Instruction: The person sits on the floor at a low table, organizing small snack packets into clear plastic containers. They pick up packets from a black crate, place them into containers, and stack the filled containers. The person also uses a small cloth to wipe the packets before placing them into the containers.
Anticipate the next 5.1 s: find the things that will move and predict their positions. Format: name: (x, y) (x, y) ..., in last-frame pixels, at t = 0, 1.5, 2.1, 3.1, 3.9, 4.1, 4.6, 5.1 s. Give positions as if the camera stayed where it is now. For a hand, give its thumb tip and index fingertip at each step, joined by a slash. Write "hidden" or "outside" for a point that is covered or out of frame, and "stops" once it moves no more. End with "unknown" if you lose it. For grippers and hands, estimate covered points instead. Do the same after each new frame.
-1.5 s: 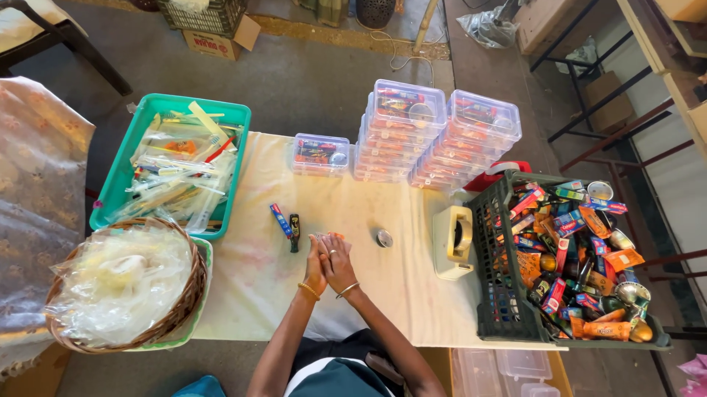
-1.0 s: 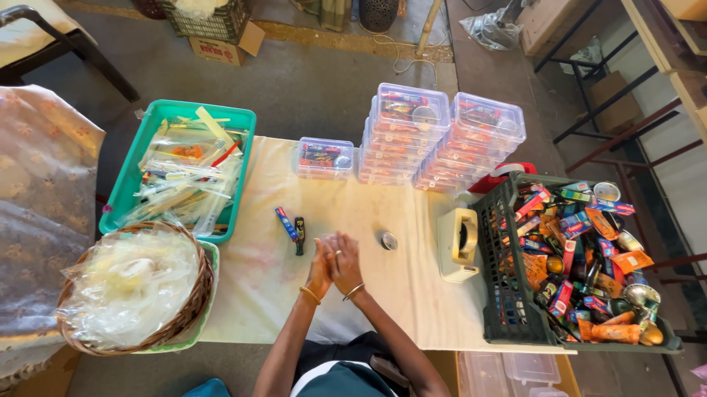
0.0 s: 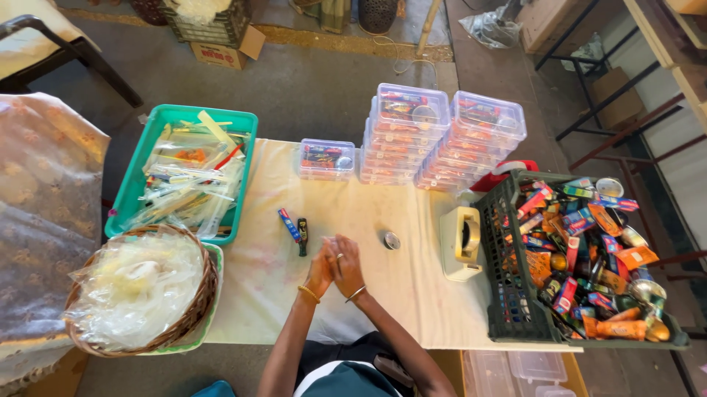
small brownish wiping cloth: (329, 243) (347, 241) (352, 245) (324, 234) (331, 254) (340, 252) (340, 246) (325, 252)
left hand: (319, 248)/(329, 256) (347, 252)/(354, 247) (349, 267)/(337, 257) (318, 242)/(333, 235) (336, 250)/(348, 244) (350, 258)/(354, 254) (337, 247)/(348, 242) (327, 251)/(337, 245)
right hand: (330, 258)/(329, 240) (350, 248)/(350, 238) (348, 246)/(358, 255) (326, 255)/(330, 232) (338, 255)/(341, 239) (347, 252)/(349, 250) (350, 246)/(348, 237) (329, 257)/(330, 242)

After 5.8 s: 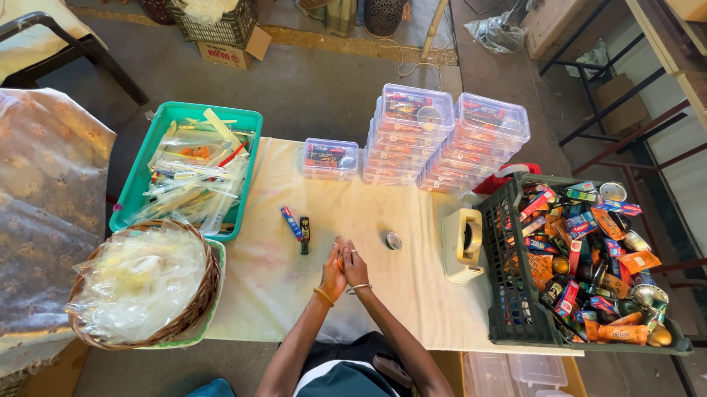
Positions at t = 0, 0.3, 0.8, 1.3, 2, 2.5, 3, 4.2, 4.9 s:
small orange packet: hidden hidden (339, 227) (353, 272) hidden hidden hidden (342, 261) (327, 246)
small brownish wiping cloth: (341, 243) (344, 244) (350, 246) (356, 247) hidden hidden (339, 242) (354, 240) (333, 259)
left hand: (335, 244)/(348, 240) (320, 235)/(339, 239) (316, 227)/(340, 225) (360, 254)/(366, 254) (328, 230)/(340, 233) (331, 239)/(354, 237) (344, 248)/(355, 242) (344, 255)/(338, 251) (324, 249)/(331, 245)
right hand: (347, 246)/(351, 238) (331, 251)/(331, 238) (337, 249)/(340, 229) (358, 247)/(361, 245) (335, 252)/(336, 236) (348, 246)/(353, 233) (345, 249)/(350, 233) (356, 246)/(360, 247) (342, 264)/(336, 252)

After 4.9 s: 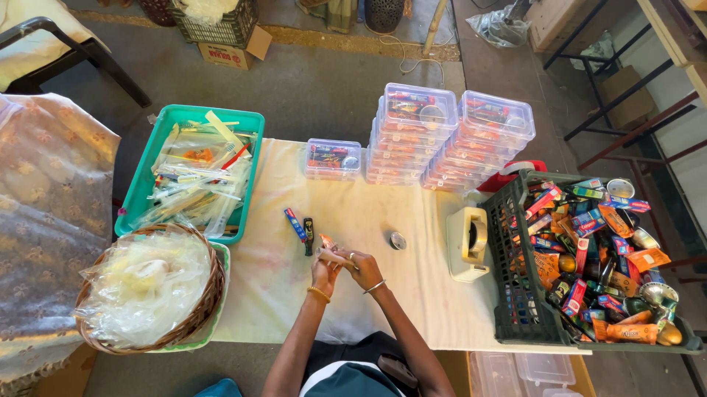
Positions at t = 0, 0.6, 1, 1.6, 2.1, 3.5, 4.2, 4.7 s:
small orange packet: (329, 244) (333, 265) (334, 263) (342, 265) (341, 259) (339, 242) (348, 243) (355, 243)
small brownish wiping cloth: (335, 257) (339, 248) (336, 245) (357, 250) hidden (338, 265) (353, 236) (334, 252)
left hand: (326, 247)/(333, 243) (328, 248)/(344, 242) (322, 243)/(350, 240) (331, 244)/(353, 243) (326, 244)/(354, 239) (318, 244)/(340, 243) (343, 249)/(357, 242) (321, 242)/(350, 239)
right hand: (344, 262)/(338, 250) (347, 251)/(347, 236) (339, 257)/(334, 239) (346, 252)/(355, 239) (345, 251)/(343, 237) (340, 268)/(326, 262) (348, 248)/(357, 226) (334, 259)/(335, 240)

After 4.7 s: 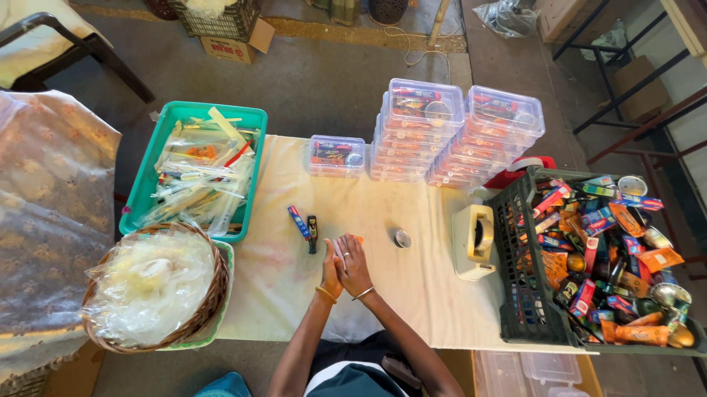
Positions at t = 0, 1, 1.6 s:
small orange packet: (358, 240) (350, 261) hidden
small brownish wiping cloth: (337, 249) (360, 240) hidden
left hand: (324, 240)/(352, 236) (329, 239)/(361, 242) (354, 249)/(362, 253)
right hand: (337, 257)/(338, 238) (357, 245)/(357, 231) (342, 265)/(342, 250)

